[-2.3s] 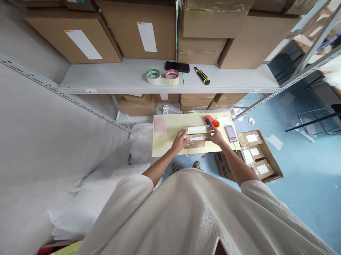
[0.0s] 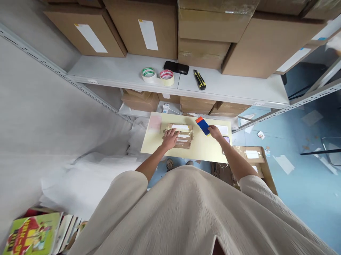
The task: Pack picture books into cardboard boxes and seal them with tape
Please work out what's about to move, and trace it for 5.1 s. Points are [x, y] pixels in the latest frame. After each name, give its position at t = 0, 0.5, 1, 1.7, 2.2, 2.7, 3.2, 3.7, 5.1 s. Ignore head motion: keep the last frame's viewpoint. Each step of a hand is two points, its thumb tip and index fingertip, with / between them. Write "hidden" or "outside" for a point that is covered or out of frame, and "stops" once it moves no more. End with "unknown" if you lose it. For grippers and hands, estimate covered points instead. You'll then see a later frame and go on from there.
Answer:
orange and blue tape dispenser: [203, 126] [189, 123] [192, 127] [186, 127] [180, 127] [180, 128] [182, 129] [182, 129] [185, 131]
left hand: [176, 138]/[180, 132] [177, 138]/[181, 132] [174, 124]/[177, 123] [176, 124]/[174, 120] unknown
right hand: [208, 128]/[206, 129] [187, 131]/[193, 127] [192, 134]/[196, 127] [190, 135]/[191, 128] [185, 135]/[185, 128] [188, 136]/[187, 129] [188, 136]/[188, 129] [186, 136]/[188, 130] [193, 138]/[193, 132]

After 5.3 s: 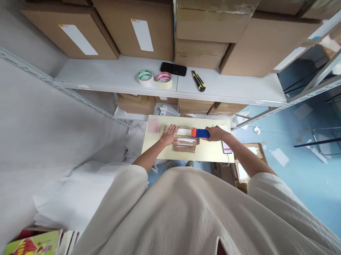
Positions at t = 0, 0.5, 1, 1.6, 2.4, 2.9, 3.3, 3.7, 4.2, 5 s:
small cardboard box with white labels: [185, 139] [186, 139] [186, 138] [187, 139] [187, 139] [187, 136] [185, 127] [185, 134] [185, 130] [183, 132]
orange and blue tape dispenser: [200, 133] [215, 137] [207, 137] [206, 138] [210, 138] [214, 140] stops
left hand: [179, 142]/[178, 127] [179, 142]/[177, 127] [179, 142]/[177, 127] [179, 142]/[178, 127] [180, 145]/[176, 127] [179, 131]/[173, 121] [176, 134]/[171, 124] [175, 137]/[169, 129] [170, 125]/[168, 124] [175, 132]/[180, 129]
right hand: [207, 140]/[206, 134] [224, 142]/[220, 137] [216, 143]/[212, 137] [209, 143]/[208, 136] [210, 141]/[210, 140] [199, 130]/[201, 125] [196, 133]/[200, 127] [197, 135]/[198, 132] [196, 129]/[196, 126] [191, 132]/[186, 132]

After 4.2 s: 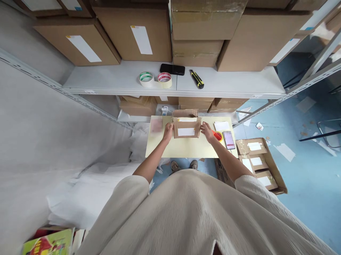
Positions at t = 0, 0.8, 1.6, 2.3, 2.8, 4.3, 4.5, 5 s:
pink book in translucent wrap: [157, 125] [157, 125] [157, 125] [157, 125] [155, 124] [178, 111] [186, 124] [185, 131]
left hand: [171, 123]/[170, 122] [177, 129]/[182, 126] [180, 139]/[176, 128] [177, 138]/[177, 129] [161, 126]/[163, 123] [169, 121]/[168, 117] [176, 128]/[178, 125] [174, 127]/[175, 121]
right hand: [197, 126]/[197, 123] [192, 129]/[188, 129] [197, 138]/[195, 128] [196, 141]/[191, 121] [196, 140]/[191, 122] [196, 139]/[192, 121] [195, 138]/[196, 121] [199, 132]/[204, 119]

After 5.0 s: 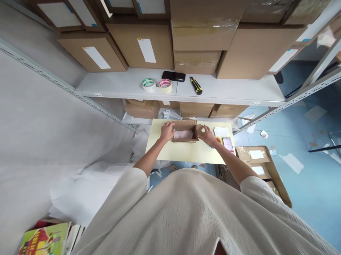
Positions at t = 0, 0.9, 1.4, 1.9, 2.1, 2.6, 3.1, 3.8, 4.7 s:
orange and blue tape dispenser: [218, 140] [218, 140] [218, 140] [211, 140] [211, 139] [210, 137] [196, 127] [197, 129] [193, 128]
left hand: [173, 130]/[175, 125] [178, 140]/[177, 133] [178, 134]/[180, 122] [178, 139]/[183, 132] [180, 140]/[183, 132] [179, 140]/[182, 133] [178, 140]/[183, 133] [185, 127]/[184, 124] [172, 129]/[165, 125]
right hand: [197, 136]/[203, 124] [194, 132]/[195, 128] [198, 133]/[198, 128] [210, 142]/[211, 142] [209, 143]/[210, 142] [214, 136]/[214, 137] [194, 136]/[199, 128] [196, 137]/[200, 130] [195, 136]/[196, 129]

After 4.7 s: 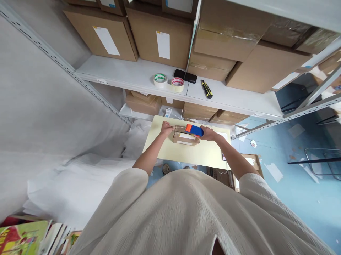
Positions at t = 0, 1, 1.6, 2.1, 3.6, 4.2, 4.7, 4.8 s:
orange and blue tape dispenser: [194, 130] [186, 130] [186, 130] [186, 131] [188, 130] [217, 137] [213, 139] [211, 138]
left hand: [175, 129]/[169, 124] [172, 132]/[168, 129] [174, 133]/[171, 129] [175, 134]/[171, 130] [179, 140]/[179, 126] stops
right hand: [198, 138]/[199, 131] [194, 136]/[193, 131] [194, 136]/[193, 131] [194, 137]/[193, 131] [196, 137]/[194, 132] [222, 143]/[220, 138] [219, 145]/[215, 139] [217, 145]/[213, 139]

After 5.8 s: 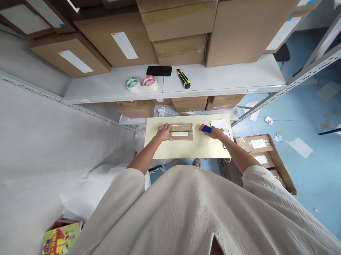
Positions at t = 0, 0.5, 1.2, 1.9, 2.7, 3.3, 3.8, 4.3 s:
orange and blue tape dispenser: [206, 129] [207, 131] [206, 133] [208, 135] [206, 133] [198, 128] [182, 127] [184, 129]
left hand: [173, 140]/[171, 125] [173, 139]/[170, 126] [171, 138]/[168, 129] [172, 135]/[168, 125] [180, 140]/[180, 130] [178, 145]/[179, 134] [171, 130]/[171, 127] [175, 123]/[174, 123]
right hand: [206, 133]/[210, 131] [209, 136]/[210, 134] [199, 138]/[198, 135] unknown

